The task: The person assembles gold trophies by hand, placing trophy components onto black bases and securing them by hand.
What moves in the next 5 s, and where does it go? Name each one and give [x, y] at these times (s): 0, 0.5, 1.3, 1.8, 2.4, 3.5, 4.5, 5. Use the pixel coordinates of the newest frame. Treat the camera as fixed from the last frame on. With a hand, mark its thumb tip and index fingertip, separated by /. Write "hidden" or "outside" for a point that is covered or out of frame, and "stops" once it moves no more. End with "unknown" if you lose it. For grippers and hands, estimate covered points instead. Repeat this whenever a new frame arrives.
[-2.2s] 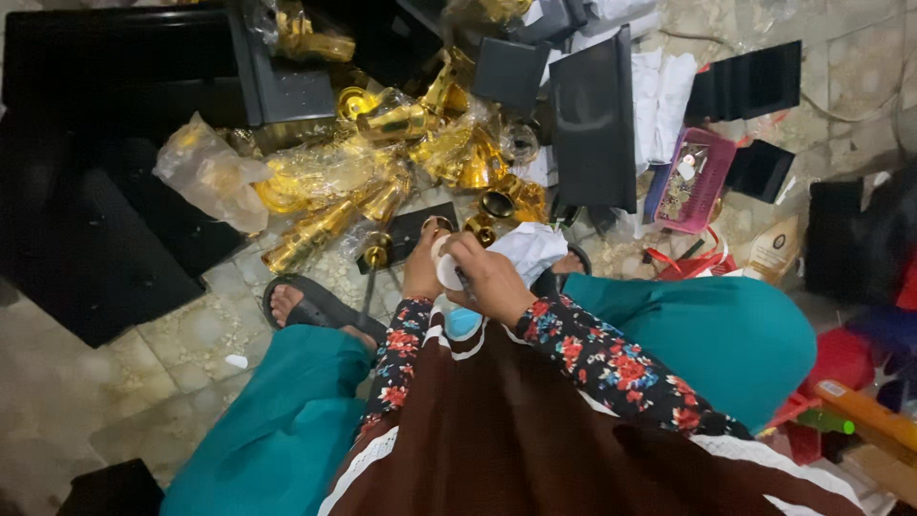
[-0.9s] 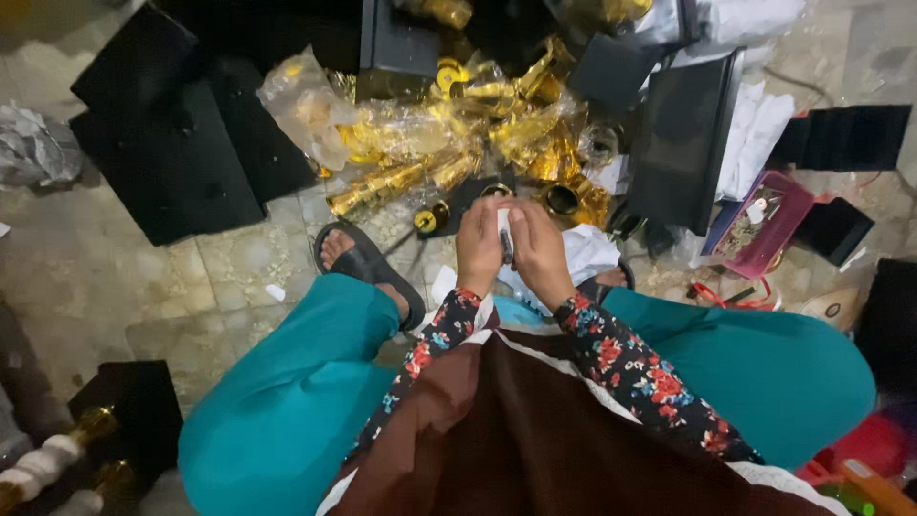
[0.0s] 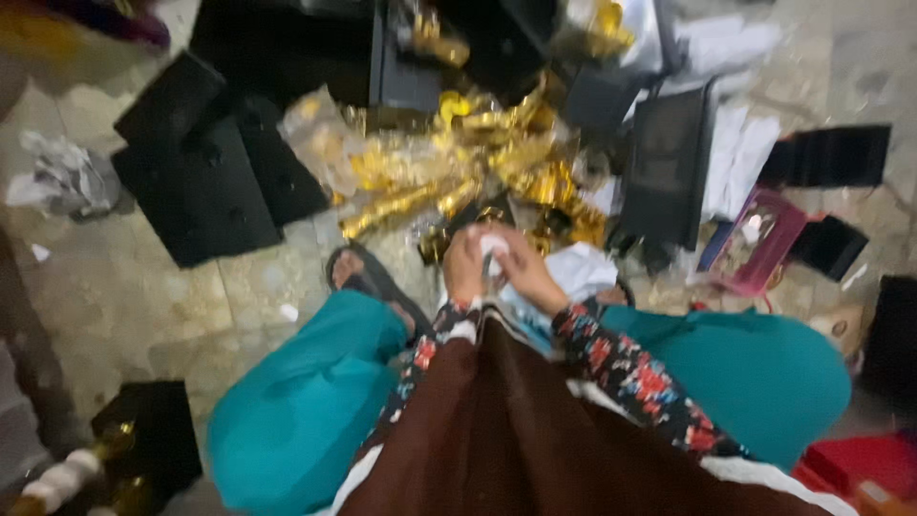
white marble spacer: [493, 251] [493, 270] [490, 233] stops
white wrapping paper sheet: [579, 271] [579, 271] [579, 271] [558, 281] [587, 262] [543, 134] [331, 216] [331, 216]
left hand: [475, 239]/[486, 245] [475, 280]/[471, 268] [436, 253]/[400, 241] [443, 245]/[443, 240] [417, 297]/[402, 290] [525, 388]/[515, 354] [536, 385]/[532, 348] [548, 391]/[543, 358]
right hand: [486, 251]/[480, 232] [512, 253]/[499, 240] [497, 236]/[505, 223] [559, 306]/[544, 260] [598, 222]/[597, 217] [572, 180]/[580, 153] [691, 150]/[718, 141] unknown

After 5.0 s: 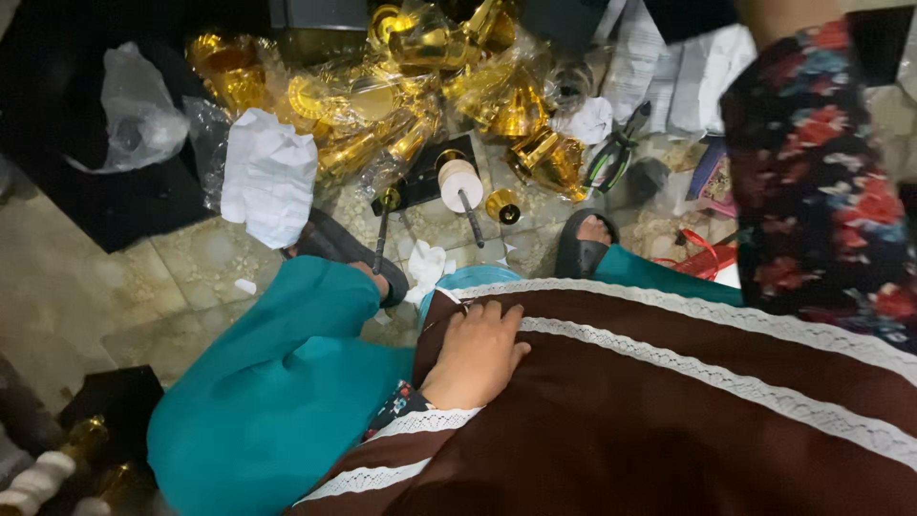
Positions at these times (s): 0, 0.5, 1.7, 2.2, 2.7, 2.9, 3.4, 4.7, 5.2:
crumpled white paper wrapper: [587, 120] [587, 120] [597, 118] [532, 163] [348, 330] [396, 322] [444, 282] [584, 130] [578, 114]
left hand: [526, 352]/[519, 316] [531, 365]/[516, 341] [511, 348]/[501, 312] [485, 317]/[448, 241] [381, 284]/[359, 256] [401, 294]/[390, 254] [368, 300]/[396, 253] [551, 378]/[585, 313] [563, 319]/[575, 282]

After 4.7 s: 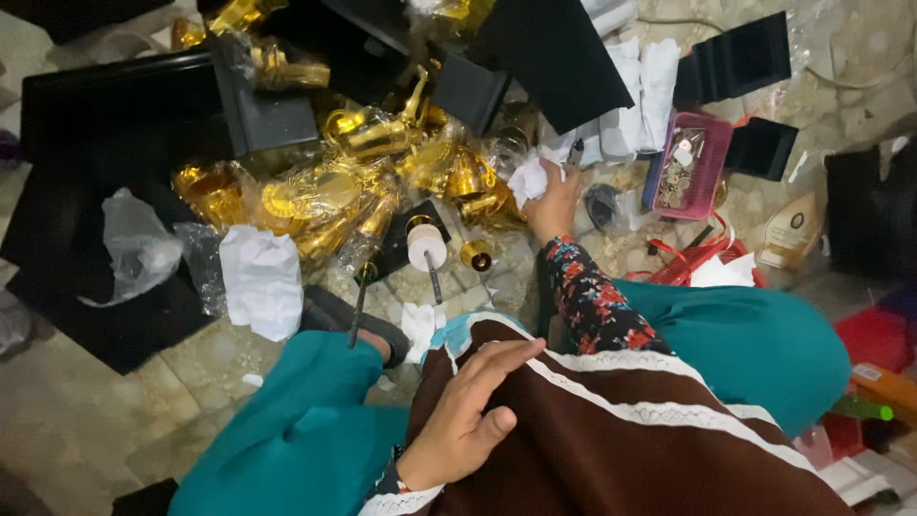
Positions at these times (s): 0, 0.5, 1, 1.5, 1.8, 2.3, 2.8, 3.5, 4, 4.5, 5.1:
white marble spacer: hidden hidden hidden hidden hidden hidden [641, 72] [390, 433] [363, 349] [352, 306] [364, 282]
left hand: [513, 418]/[546, 350] [522, 361]/[539, 321] [547, 311]/[553, 293] [554, 289]/[559, 279] [552, 291]/[560, 274] [553, 319]/[562, 294] [550, 367]/[552, 310] [389, 395]/[393, 358] [340, 329]/[358, 319] [344, 282]/[362, 282] [353, 269]/[372, 270]
right hand: [531, 205]/[544, 168] [605, 121]/[641, 95] [637, 105]/[625, 124] [627, 92]/[613, 46] [641, 94]/[637, 55] [655, 89]/[689, 32] [639, 131]/[689, 38] [413, 390]/[395, 358] [391, 299]/[381, 300] [378, 286]/[369, 278] [428, 298]/[441, 274]

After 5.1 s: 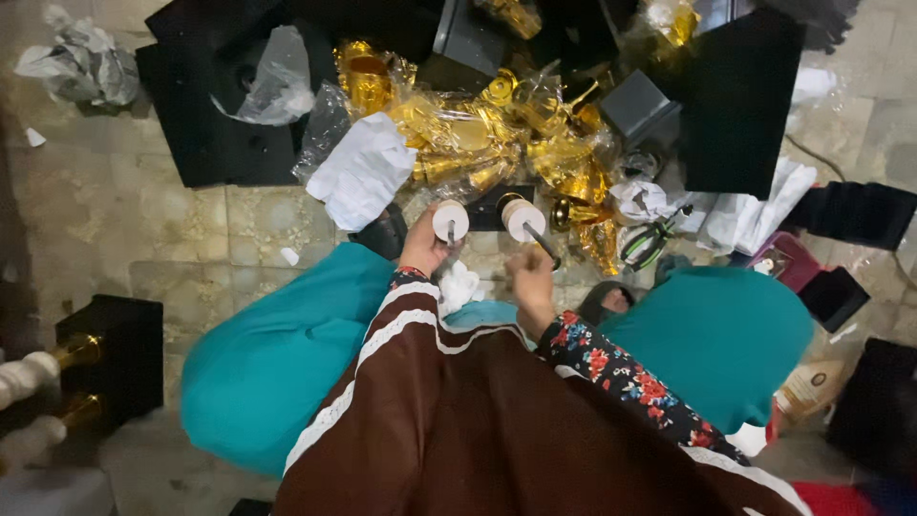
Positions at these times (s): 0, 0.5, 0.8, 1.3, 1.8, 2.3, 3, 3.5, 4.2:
white marble spacer: [523, 219] [526, 213] [538, 196] [540, 185] stops
white marble spacer: [450, 221] [455, 216] [467, 201] [468, 184] stops
small black base with two rods: [486, 211] [490, 216] [499, 206] [499, 193] stops
gold cones in clear plastic sleeve: hidden hidden hidden hidden [546, 104] [543, 113] [511, 167] [472, 214] [265, 196]
gold trophy cone: hidden hidden hidden hidden hidden hidden [509, 203] [502, 233] [626, 156]
left hand: [438, 206]/[450, 217] [480, 224]/[439, 191] [477, 205]/[461, 189] [472, 192]/[453, 174] [428, 211]/[424, 180] [468, 130]/[463, 95] [511, 123]/[528, 108] [476, 157]/[487, 138] [210, 152]/[255, 153]
right hand: [497, 264]/[516, 251] [529, 219]/[527, 216] [543, 205]/[540, 201] [577, 120]/[562, 92] [544, 111]/[548, 85] [572, 29]/[577, 27] [512, 24]/[485, 48] [510, 74]/[503, 39] [639, 164]/[644, 148]

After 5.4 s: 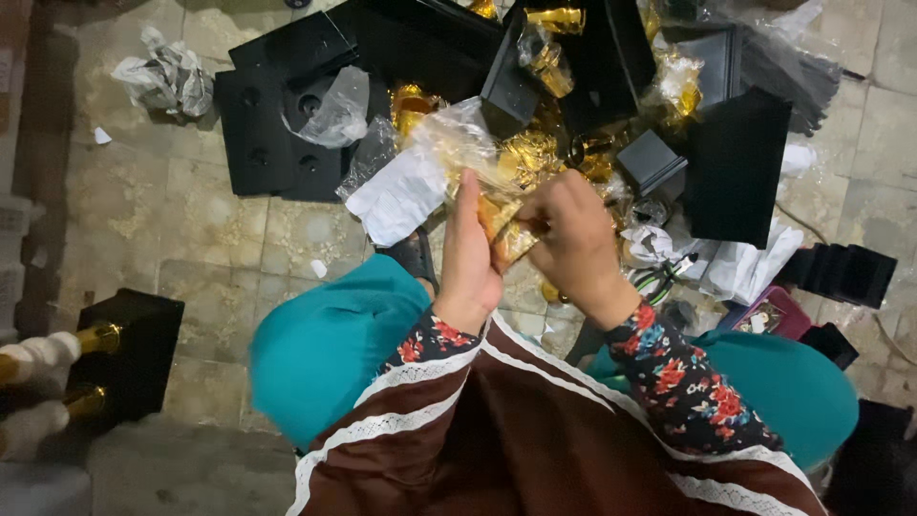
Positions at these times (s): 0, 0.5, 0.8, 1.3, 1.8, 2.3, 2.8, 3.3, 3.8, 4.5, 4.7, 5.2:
large black two-hole trophy base: [735, 169] [735, 169] [735, 169] [735, 162] [717, 173] [731, 136] [687, 132] [659, 135] [651, 134] [632, 135] [625, 132] [612, 166]
gold cones in clear plastic sleeve: [480, 193] [405, 182] [407, 179] [426, 174] [436, 146] stops
gold trophy cone: hidden [561, 221] [561, 221] [561, 221] [561, 221] [561, 221] [576, 215] [578, 217] [579, 218] hidden hidden hidden
gold trophy cone: [514, 238] [556, 184] [526, 184] [513, 203] [513, 203] [513, 203] [513, 203] [513, 203] [513, 203] [513, 203] [513, 203] hidden
left hand: [464, 174]/[492, 191] [362, 162]/[372, 169] [374, 151]/[374, 169] [410, 161]/[416, 190] [414, 156]/[411, 172] [538, 185]/[527, 169] [592, 214]/[602, 194] [598, 219]/[595, 220] [593, 222]/[595, 220] [592, 226]/[592, 223] [594, 220]/[585, 220] [451, 215]/[477, 221]
right hand: [525, 225]/[526, 222] [578, 180]/[565, 158] [537, 189]/[538, 173] [734, 173]/[804, 164] [729, 198]/[751, 191] [783, 147]/[798, 136] [754, 143]/[756, 131] [719, 158]/[735, 143] [710, 164]/[724, 150] [702, 180]/[716, 167] [683, 195]/[696, 182] [628, 233]/[615, 230]

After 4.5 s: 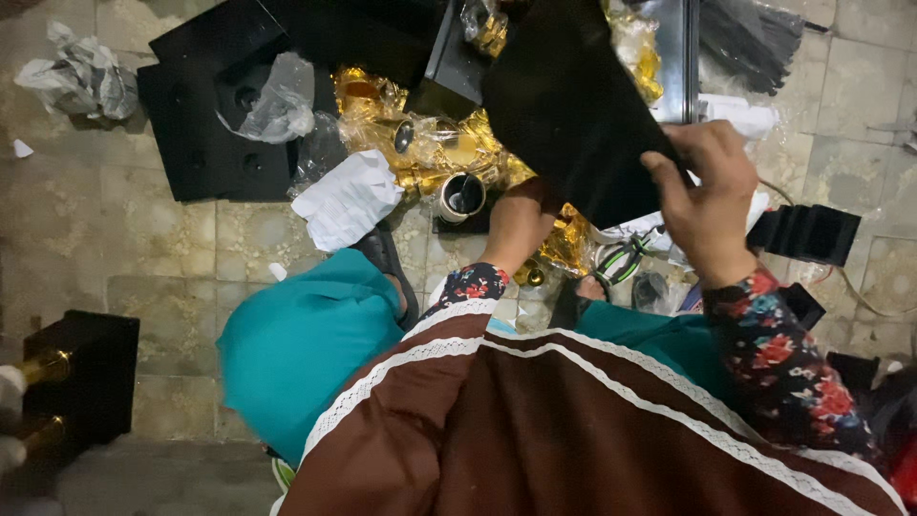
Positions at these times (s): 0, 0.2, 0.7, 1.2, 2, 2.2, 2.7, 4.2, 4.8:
large black two-hole trophy base: [580, 112] [571, 110] [564, 150] [563, 161] [532, 197] [526, 198] [527, 191] [565, 174] [565, 171]
left hand: [554, 208]/[553, 205] [555, 202]/[546, 202] [405, 208]/[435, 211] [408, 170]/[456, 174] [421, 163]/[432, 159] [453, 188]/[421, 164] [448, 192]/[419, 173] [536, 248]/[549, 203] [537, 250]/[550, 205]
right hand: [655, 156]/[668, 142] [636, 174]/[648, 159] [582, 218]/[568, 216] [575, 227]/[562, 222] [533, 255]/[525, 246] [547, 236]/[547, 212] [594, 200]/[628, 139] [627, 315]/[631, 318] [647, 306]/[644, 306]

